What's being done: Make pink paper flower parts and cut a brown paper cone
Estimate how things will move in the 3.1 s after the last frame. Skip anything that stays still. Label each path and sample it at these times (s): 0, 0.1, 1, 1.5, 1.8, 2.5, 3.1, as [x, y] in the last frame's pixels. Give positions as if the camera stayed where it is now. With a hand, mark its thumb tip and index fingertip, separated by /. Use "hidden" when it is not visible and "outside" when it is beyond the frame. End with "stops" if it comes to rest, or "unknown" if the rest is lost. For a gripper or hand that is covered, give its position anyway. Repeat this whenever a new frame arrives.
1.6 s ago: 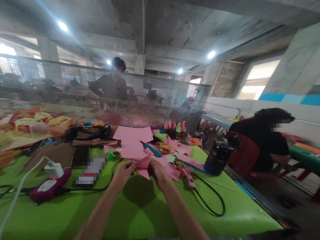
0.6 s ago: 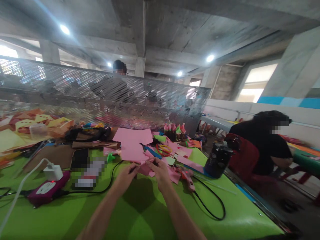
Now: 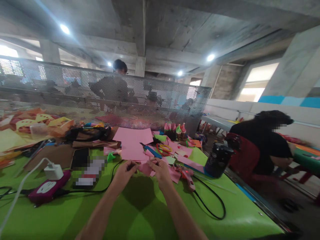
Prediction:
small folded pink paper triangle: [145, 169] [145, 169] [121, 165] [123, 166] [122, 167] [119, 170] [119, 170]
pink paper sheet: [133, 151] [133, 151] [133, 151] [135, 153] [138, 176] [134, 198] [136, 196]
left hand: [138, 165]/[137, 169] [138, 165]/[137, 169] [119, 162]/[119, 163] [119, 165]/[119, 162] [120, 180]/[121, 160] [130, 224]/[137, 222] [130, 200]/[129, 205]
right hand: [147, 162]/[149, 164] [147, 162]/[149, 164] [138, 162]/[136, 153] [140, 148]/[136, 147] [155, 181]/[150, 181] [168, 210]/[162, 203] [172, 210]/[162, 197]

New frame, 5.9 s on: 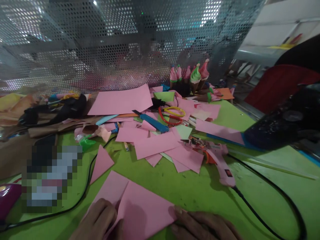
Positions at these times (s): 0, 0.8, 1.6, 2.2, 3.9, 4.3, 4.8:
pink paper sheet: hidden [133, 209] [115, 220] [114, 220] [82, 233] [114, 191] [122, 189]

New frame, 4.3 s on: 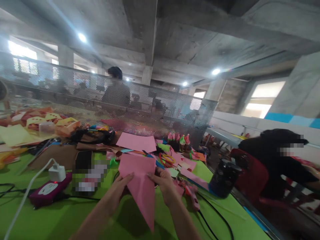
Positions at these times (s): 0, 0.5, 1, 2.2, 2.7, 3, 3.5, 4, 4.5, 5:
pink paper sheet: [140, 183] [141, 186] [141, 192] [143, 199] [140, 204] [145, 190] [144, 215] [141, 206] [141, 218] [141, 208]
left hand: [135, 173]/[136, 175] [127, 176]/[126, 176] [121, 175]/[123, 175] [137, 169]/[135, 173] [137, 169]/[133, 172] [138, 178]/[144, 185] [132, 216]/[138, 215] [130, 195]/[145, 184] [131, 224]/[140, 219] [128, 210]/[135, 188]
right hand: [147, 173]/[147, 171] [150, 178]/[149, 173] [154, 181]/[151, 177] [138, 174]/[146, 182] [150, 195]/[157, 201] [157, 188]/[160, 197] [162, 200]/[160, 177] [165, 218]/[156, 210] [168, 230]/[155, 223] [161, 214]/[159, 191]

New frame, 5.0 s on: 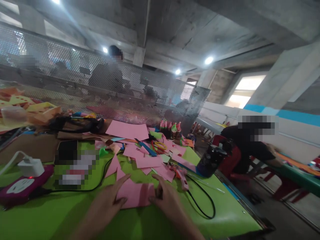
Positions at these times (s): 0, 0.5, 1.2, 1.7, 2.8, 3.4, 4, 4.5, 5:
pink paper sheet: [135, 193] [137, 192] [136, 193] [137, 195] [133, 195] [133, 195] [134, 196] [145, 199] [146, 200]
blue utility knife: [149, 149] [145, 146] [162, 160] [182, 212] [183, 215] [178, 221] [172, 224] [177, 222] [174, 230]
left hand: [122, 197]/[128, 175] [132, 202]/[141, 198] [131, 205]/[141, 184] [133, 206]/[144, 188] [141, 217]/[150, 203] [143, 222]/[151, 202] [147, 224]/[153, 203] [140, 211]/[150, 200] [143, 213]/[152, 199]
right hand: [154, 197]/[152, 176] [152, 151]/[148, 148] [168, 170]/[162, 158] [191, 227]/[175, 209] [187, 222]/[175, 206] [183, 231]/[171, 213] [178, 237]/[164, 215] [182, 232]/[170, 213] [178, 239]/[164, 219]

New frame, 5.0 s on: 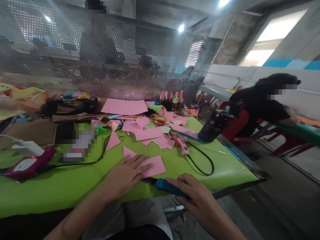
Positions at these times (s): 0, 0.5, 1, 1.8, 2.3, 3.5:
pink paper sheet: [147, 165] [146, 166] [146, 166] [145, 166] [146, 165] [125, 145]
blue utility knife: [170, 188] [165, 187] [163, 188] [157, 190] [157, 140] [148, 128]
left hand: [145, 175]/[153, 165] [137, 171]/[147, 162] [138, 172]/[147, 161] [139, 171]/[148, 161] [139, 176]/[146, 155] [122, 137]/[123, 141]
right hand: [178, 193]/[165, 179] [176, 193]/[163, 179] [173, 195]/[161, 181] [169, 198]/[155, 183] [163, 146]/[157, 134] [154, 129]/[154, 129]

